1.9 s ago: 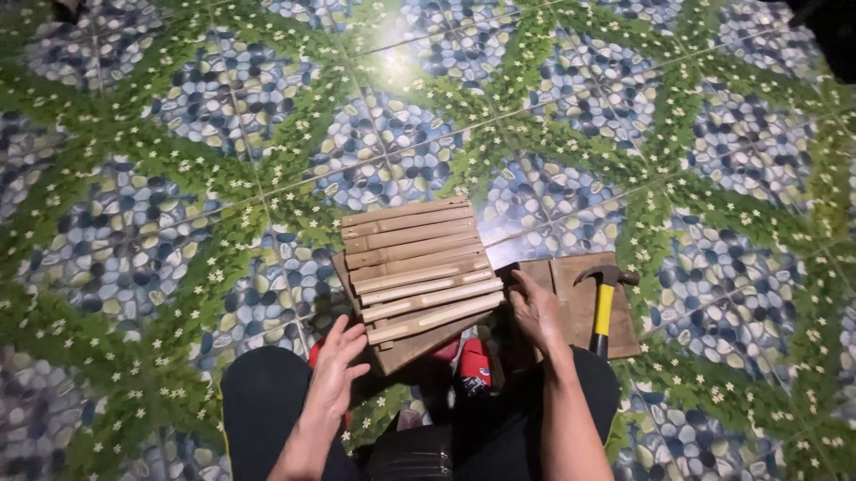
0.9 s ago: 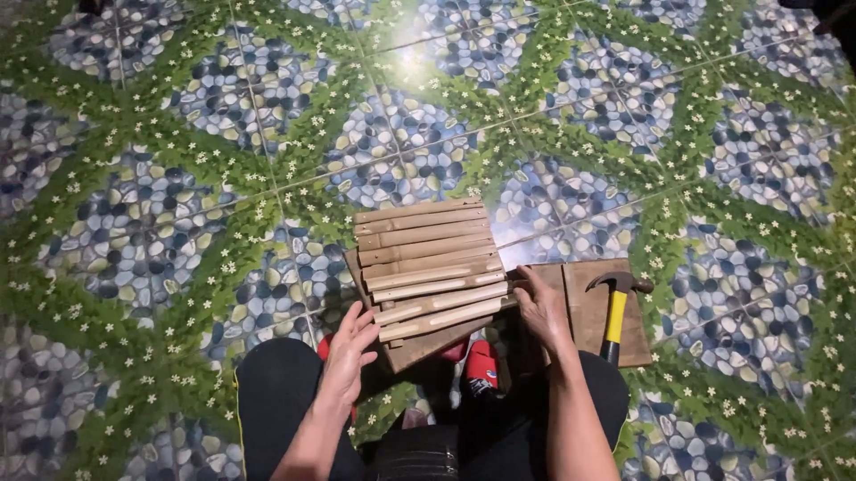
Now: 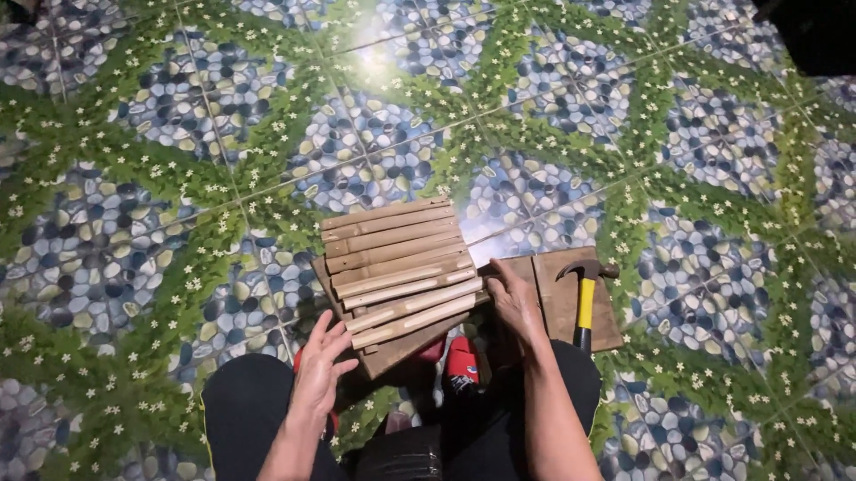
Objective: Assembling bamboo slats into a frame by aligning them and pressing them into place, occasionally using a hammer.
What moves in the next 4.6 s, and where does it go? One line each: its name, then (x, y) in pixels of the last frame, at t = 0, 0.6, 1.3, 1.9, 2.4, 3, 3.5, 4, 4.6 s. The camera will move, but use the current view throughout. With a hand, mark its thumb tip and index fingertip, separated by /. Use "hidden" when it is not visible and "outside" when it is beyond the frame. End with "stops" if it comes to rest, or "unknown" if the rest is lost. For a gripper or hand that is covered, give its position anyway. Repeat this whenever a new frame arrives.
left hand: (347, 332)/(329, 312) (347, 332)/(329, 312) (347, 332)/(329, 312) (341, 331)/(322, 311) (342, 331)/(324, 311) (345, 330)/(325, 310) (342, 326)/(318, 307) stops
right hand: (491, 280)/(490, 259) (495, 281)/(494, 261) (502, 288)/(501, 264) (489, 278)/(494, 256) (488, 279)/(492, 257) (491, 278)/(495, 256) (487, 272)/(494, 251) (474, 275)/(480, 251) (473, 274)/(478, 252)

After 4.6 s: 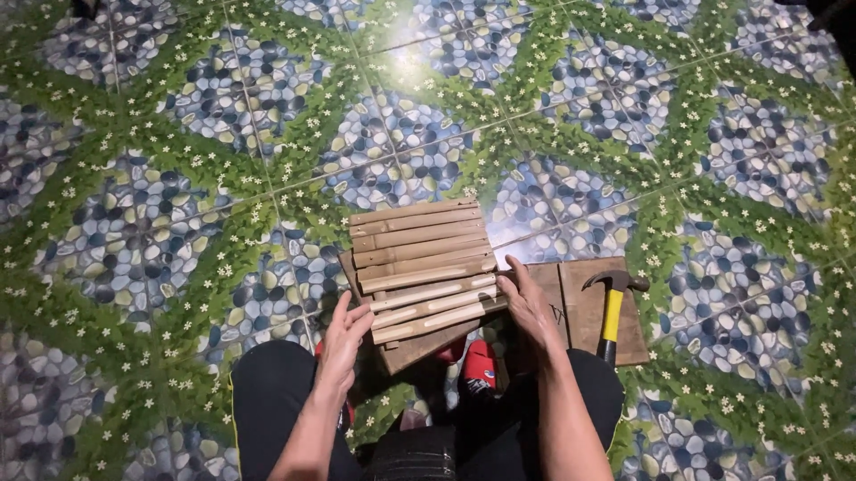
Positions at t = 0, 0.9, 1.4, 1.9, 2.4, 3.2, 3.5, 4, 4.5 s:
right hand: (498, 276)/(505, 254) (496, 262)/(501, 245) (501, 260)/(504, 246) (506, 259)/(508, 247) (525, 257)/(523, 255) (507, 262)/(507, 256) stops

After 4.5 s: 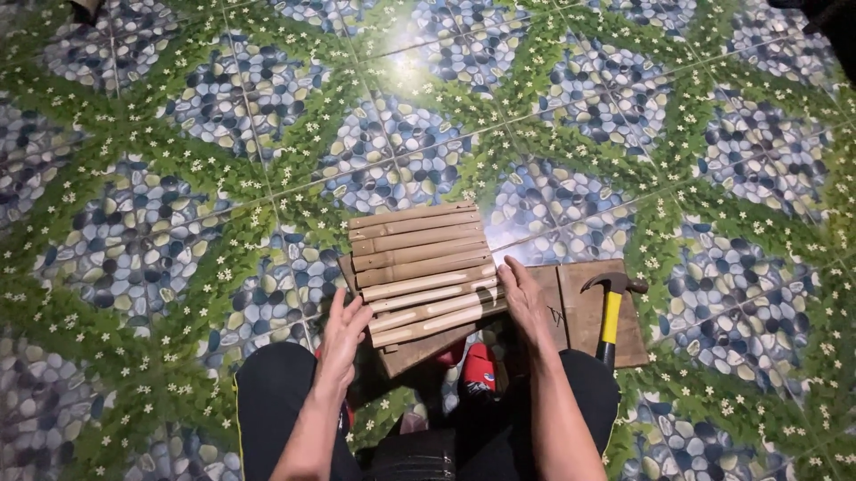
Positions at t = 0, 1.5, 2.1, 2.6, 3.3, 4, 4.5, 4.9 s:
left hand: (369, 308)/(338, 290) (366, 305)/(346, 290) (369, 307)/(358, 295) (372, 312)/(358, 296) (367, 303)/(360, 297) (370, 304)/(359, 293) (376, 316)/(362, 300) (378, 319)/(368, 302)
right hand: (502, 264)/(505, 257) (496, 270)/(499, 258) (496, 283)/(488, 266) (492, 281)/(488, 272) (489, 272)/(492, 266) (494, 272)/(496, 262) (500, 280)/(497, 273) (500, 283)/(494, 273)

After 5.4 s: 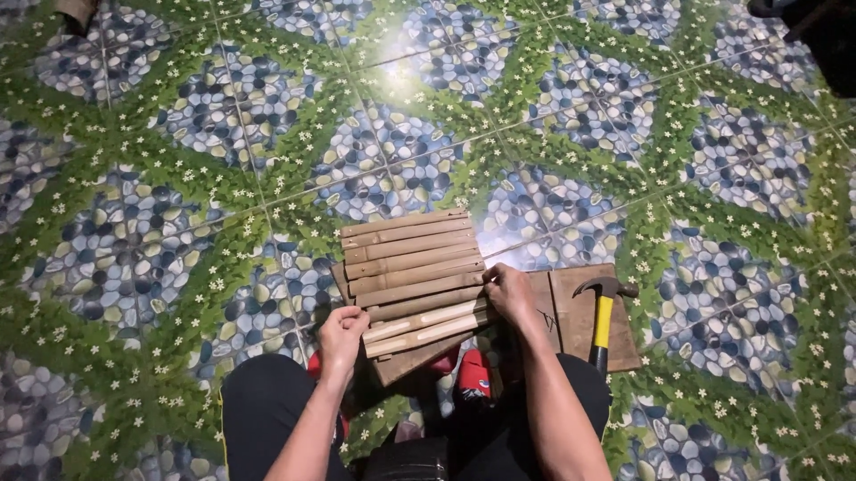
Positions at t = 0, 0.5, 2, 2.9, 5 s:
left hand: (367, 316)/(361, 310) (363, 322)/(357, 311) (369, 326)/(365, 322) (382, 363)/(362, 346) unknown
right hand: (490, 287)/(483, 281) (494, 284)/(484, 278) (496, 296)/(494, 292) (503, 299)/(502, 307) (477, 333)/(485, 328)

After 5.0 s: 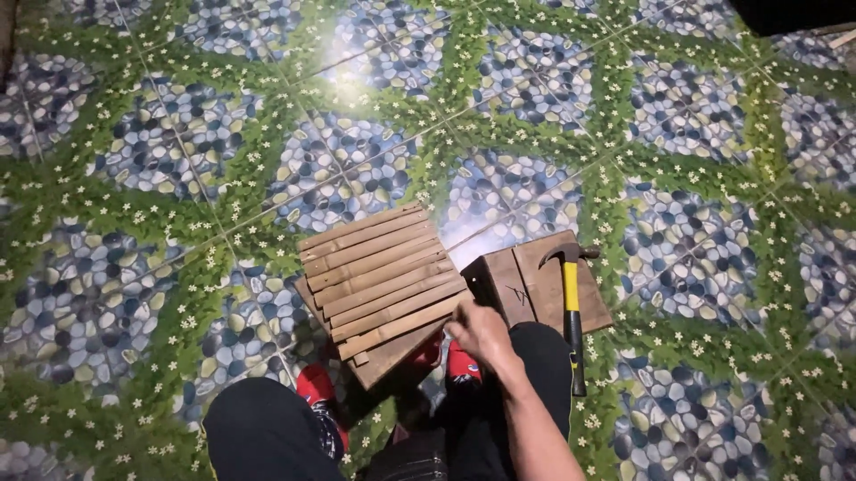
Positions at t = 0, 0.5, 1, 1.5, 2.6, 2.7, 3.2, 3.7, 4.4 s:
right hand: (450, 322)/(457, 316) (467, 270)/(477, 263) (469, 269)/(480, 260) (474, 266)/(473, 261) (488, 265)/(482, 262) (487, 266)/(482, 262) (484, 265)/(478, 259) (475, 260)/(474, 255) (470, 259)/(471, 252)

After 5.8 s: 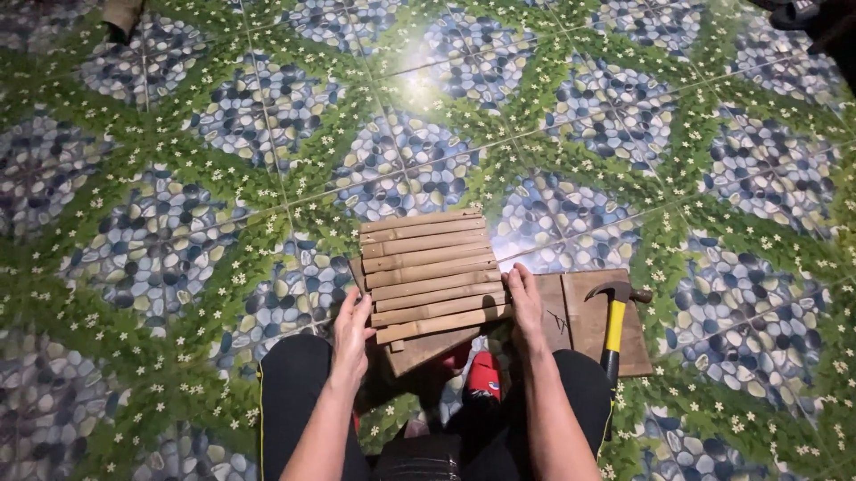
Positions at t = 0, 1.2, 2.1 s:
left hand: (366, 296)/(353, 290) (377, 318)/(354, 296) (378, 308)/(360, 291)

